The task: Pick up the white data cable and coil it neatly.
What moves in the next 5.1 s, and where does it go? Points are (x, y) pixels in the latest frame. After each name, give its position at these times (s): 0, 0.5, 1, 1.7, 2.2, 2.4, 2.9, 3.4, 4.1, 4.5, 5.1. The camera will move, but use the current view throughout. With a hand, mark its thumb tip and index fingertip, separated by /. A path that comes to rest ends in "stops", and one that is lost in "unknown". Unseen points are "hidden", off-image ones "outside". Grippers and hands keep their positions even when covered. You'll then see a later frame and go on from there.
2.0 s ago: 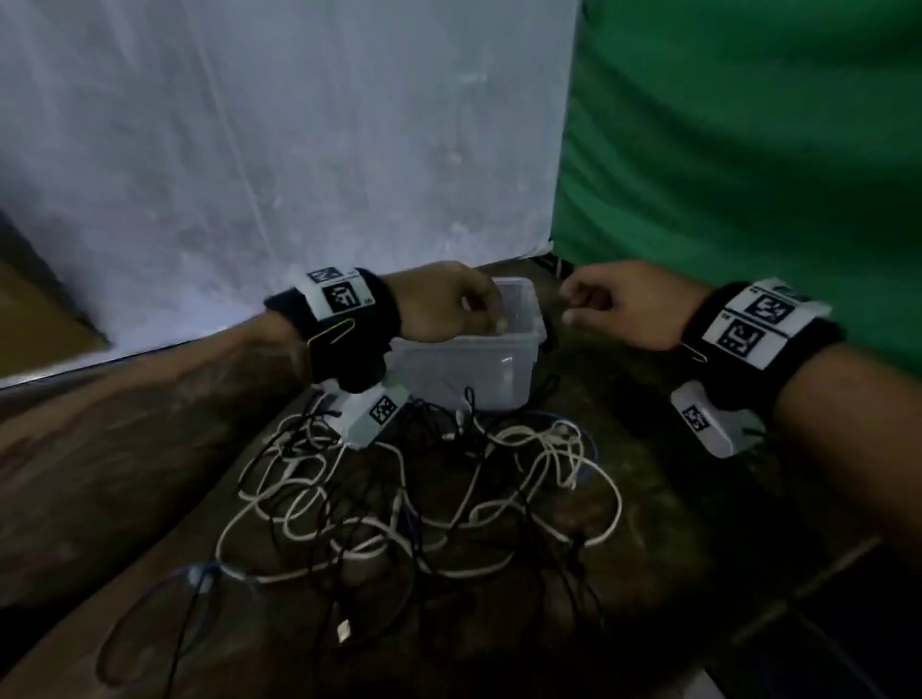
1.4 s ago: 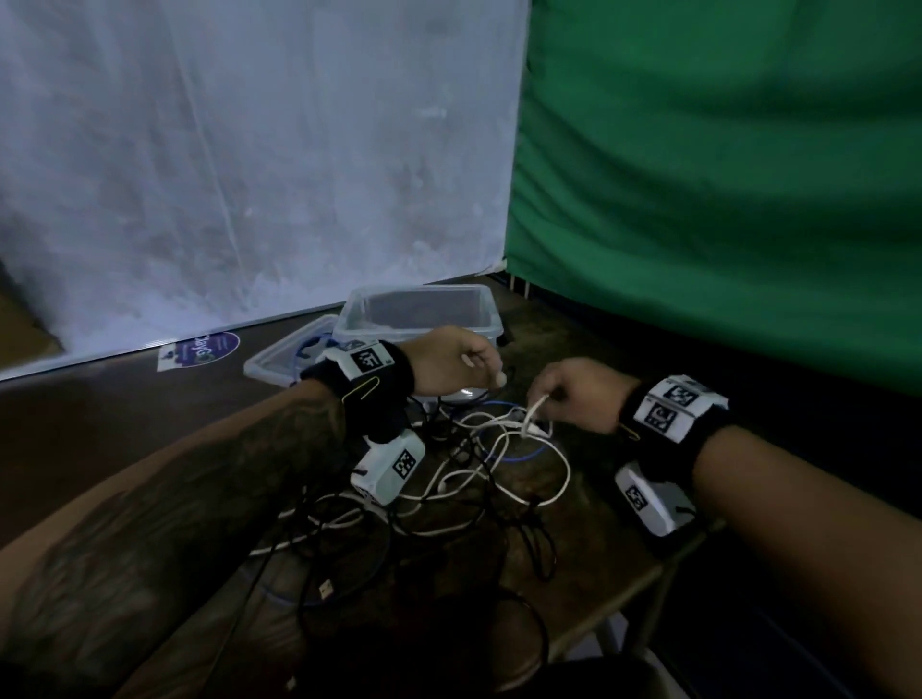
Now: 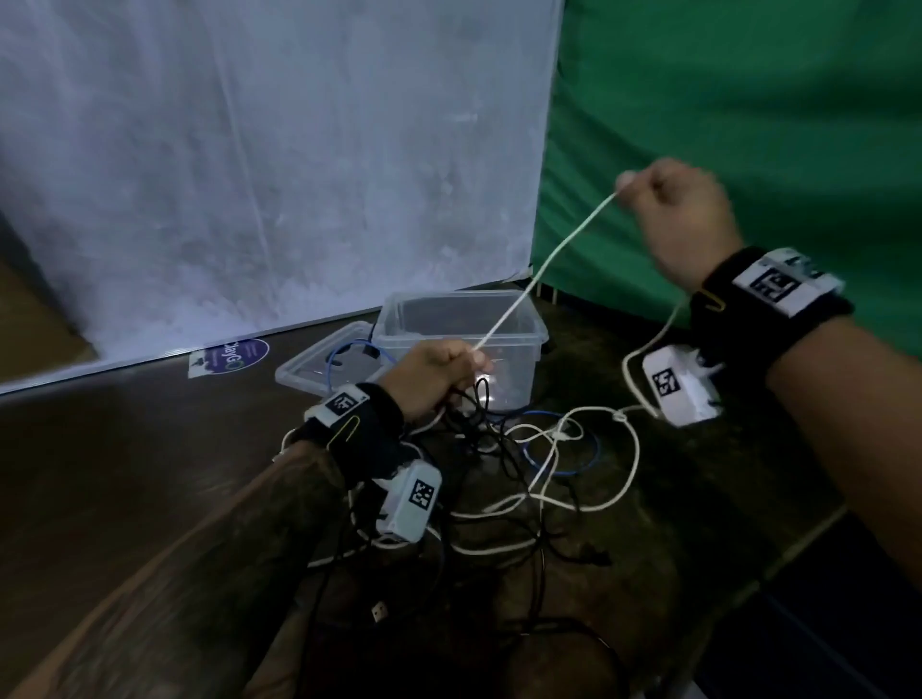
white data cable: (576, 238) (478, 328) (514, 267) (443, 296) (425, 338) (426, 340) (453, 348) (424, 289) (386, 296) (419, 298) (392, 287)
left hand: (479, 353)/(486, 371) (476, 336)/(455, 368) (413, 319)/(432, 334) (421, 323)/(435, 332) (423, 308)/(437, 305) (415, 300)/(430, 290) (463, 340)/(471, 349) (419, 272)/(441, 269) (373, 266)/(385, 259) (415, 302)/(440, 309) (374, 267)/(389, 254)
right hand: (622, 174)/(627, 208) (461, 334)/(467, 331) (575, 210)/(575, 210) (470, 278)/(478, 298) (434, 374)/(458, 401) (436, 391)/(461, 414) (458, 345)/(472, 365) (445, 256)/(435, 268) (411, 326)/(435, 344) (433, 261)/(434, 280) (415, 298)/(409, 314)

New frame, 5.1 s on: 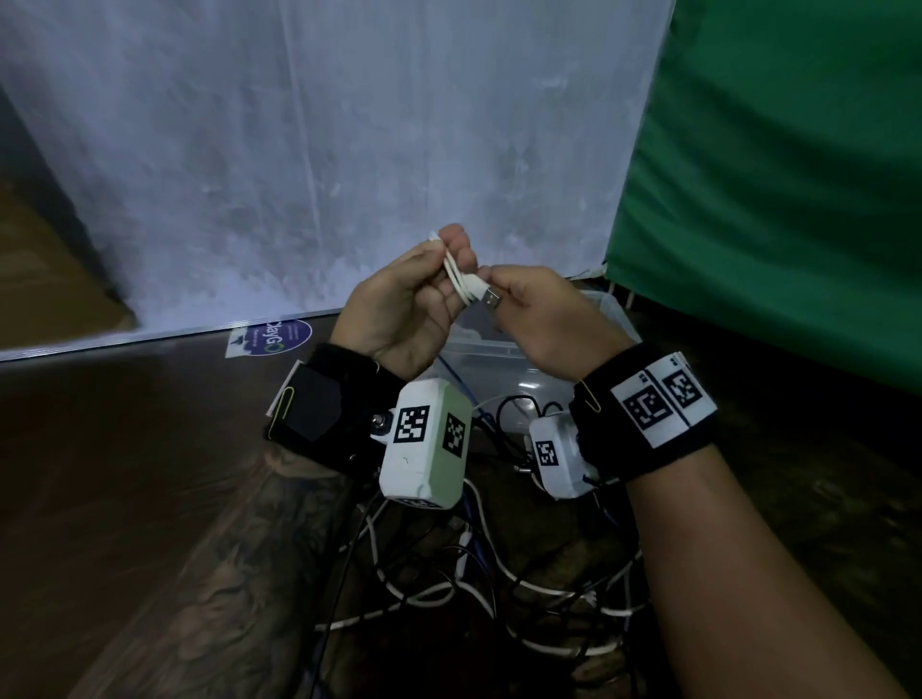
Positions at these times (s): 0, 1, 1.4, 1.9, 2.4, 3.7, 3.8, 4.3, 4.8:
white data cable: (461, 278) (486, 306) (444, 262) (452, 255) (490, 273) (505, 256) (509, 259) (480, 263) (488, 248)
left hand: (439, 250)/(460, 235) (482, 306)/(512, 313) (426, 228)/(454, 211) (447, 246)/(469, 251) (475, 254)/(500, 286) (501, 259)/(511, 297) (490, 249)/(507, 287) (454, 239)/(486, 261) (455, 221)/(474, 253)
right hand: (486, 293)/(476, 314) (513, 264)/(511, 285) (486, 281)/(478, 307) (466, 317)/(505, 342) (523, 249)/(534, 282) (531, 234)/(521, 257) (527, 227)/(518, 247) (493, 292)/(479, 277) (491, 280)/(493, 267)

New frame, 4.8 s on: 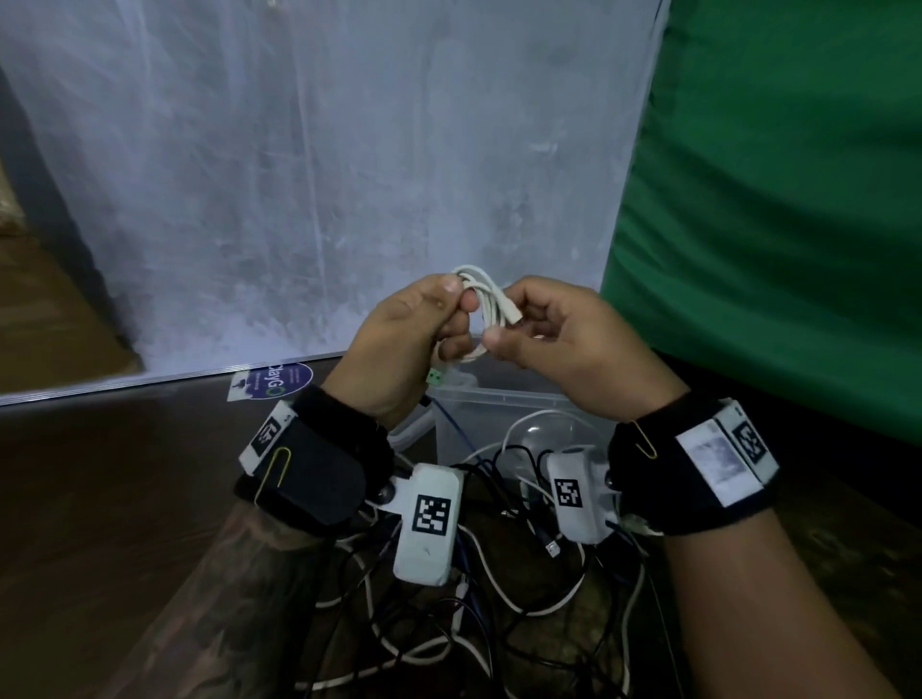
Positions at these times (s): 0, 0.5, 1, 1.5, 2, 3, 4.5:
white data cable: (483, 306) (507, 364) (504, 330) (489, 315) (497, 341) (498, 322) (530, 346)
left hand: (453, 282)/(470, 311) (501, 334)/(504, 352) (484, 307)/(495, 321) (461, 297)/(461, 298) (484, 319)/(483, 321) (480, 301)/(471, 311) (517, 318)/(538, 321)
right hand: (485, 335)/(488, 323) (539, 281)/(534, 287) (498, 321)/(500, 341) (517, 299)/(509, 315) (510, 324)/(494, 313) (499, 314)/(496, 293) (544, 259)/(531, 269)

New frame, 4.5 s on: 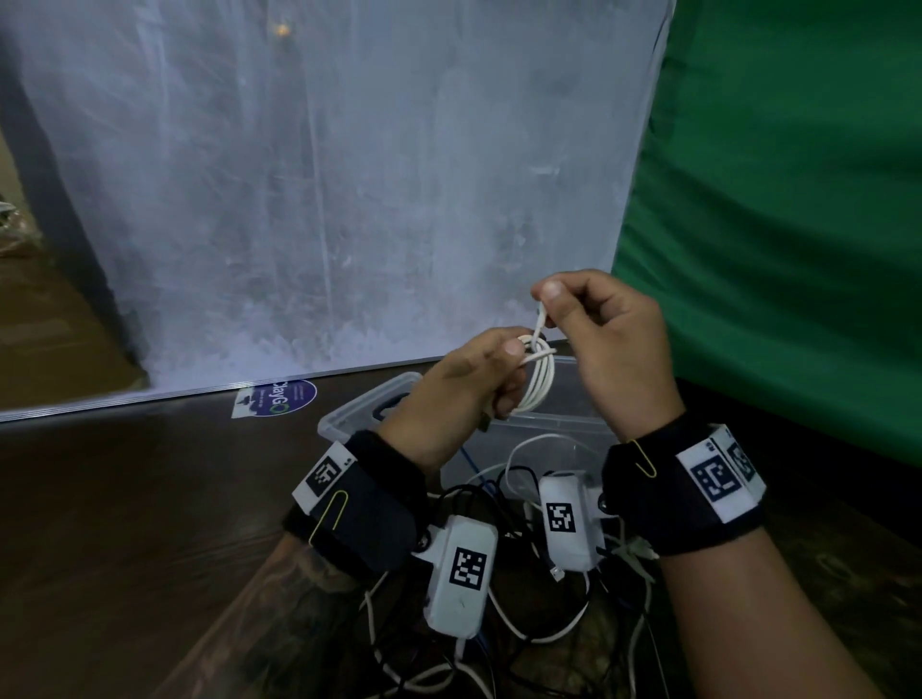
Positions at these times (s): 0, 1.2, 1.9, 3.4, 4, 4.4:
white data cable: (534, 369) (480, 351) (486, 345) (492, 339) (491, 371) (584, 392)
left hand: (521, 341)/(543, 344) (470, 315)/(488, 311) (481, 327)/(491, 317) (480, 321)/(494, 314) (477, 337)/(494, 350) (515, 391)/(517, 392)
right hand: (548, 284)/(536, 293) (481, 335)/(477, 341) (492, 345)/(509, 306) (511, 312)/(505, 307) (507, 336)/(491, 325) (599, 370)/(595, 361)

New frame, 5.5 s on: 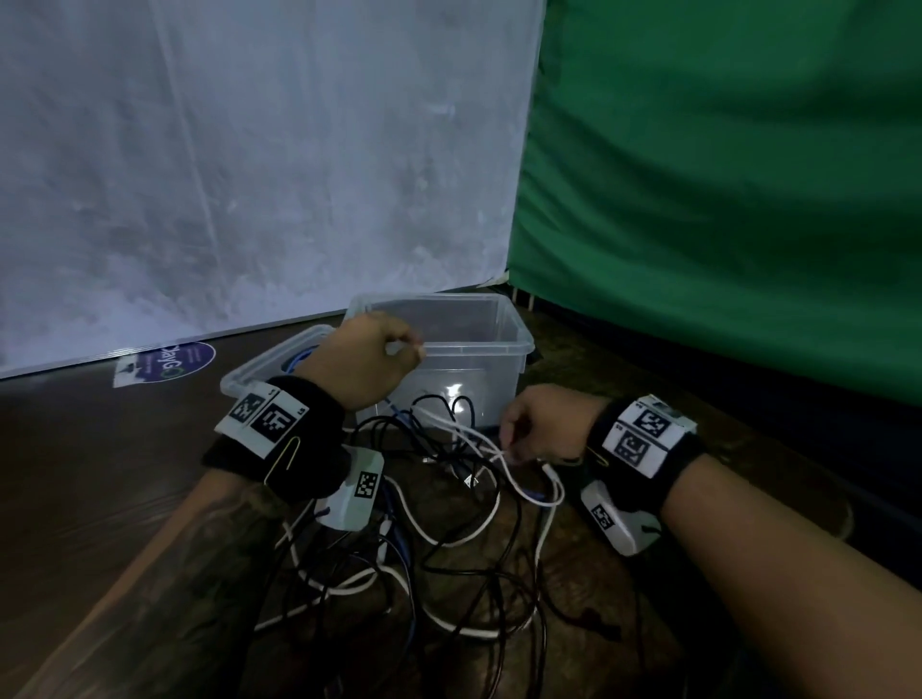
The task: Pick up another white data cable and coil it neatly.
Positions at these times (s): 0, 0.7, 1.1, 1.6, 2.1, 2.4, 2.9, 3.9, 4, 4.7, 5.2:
white data cable: (511, 461) (493, 250) (458, 242) (452, 290) (495, 269) (463, 245) (476, 263) (451, 233) (428, 237) (395, 243) (348, 297)
left hand: (420, 344)/(417, 348) (486, 373)/(488, 366) (478, 329)/(467, 357) (448, 323)/(434, 363) (441, 340)/(429, 370) (438, 318)/(435, 344) (416, 304)/(427, 320) (393, 274)/(368, 316) (368, 271)/(369, 290) (351, 251)/(369, 258) (331, 256)/(350, 261)
right hand: (510, 455)/(505, 453) (532, 191)/(538, 206) (451, 287)/(461, 307) (441, 323)/(463, 330) (465, 211)/(482, 232) (471, 256)/(483, 266) (477, 299)/(497, 280) (508, 207)/(501, 227) (495, 224)/(494, 245) (464, 257)/(467, 272) (370, 318)/(375, 326)

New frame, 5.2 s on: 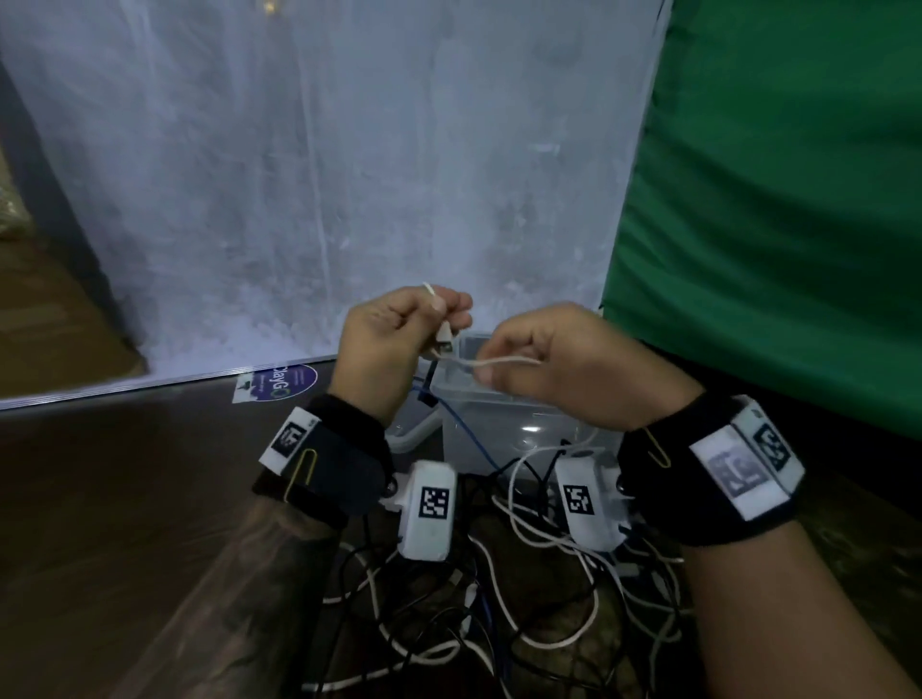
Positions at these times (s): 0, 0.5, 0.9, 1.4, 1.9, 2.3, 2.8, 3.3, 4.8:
white data cable: (461, 353) (501, 328) (456, 325) (509, 348) (458, 318) (451, 338) (510, 358) (430, 300) (428, 300)
left hand: (440, 302)/(458, 308) (493, 312)/(521, 319) (430, 283)/(451, 279) (506, 338)/(527, 365) (436, 280)/(458, 273) (430, 303)/(455, 303) (505, 329)/(534, 348) (406, 266)/(426, 256) (394, 265)/(414, 253)
right hand: (476, 370)/(481, 379) (523, 296)/(501, 301) (469, 368)/(489, 401) (527, 310)/(526, 297) (493, 342)/(491, 362) (476, 377)/(504, 395) (538, 295)/(522, 312) (464, 373)/(458, 399) (473, 369)/(491, 399)

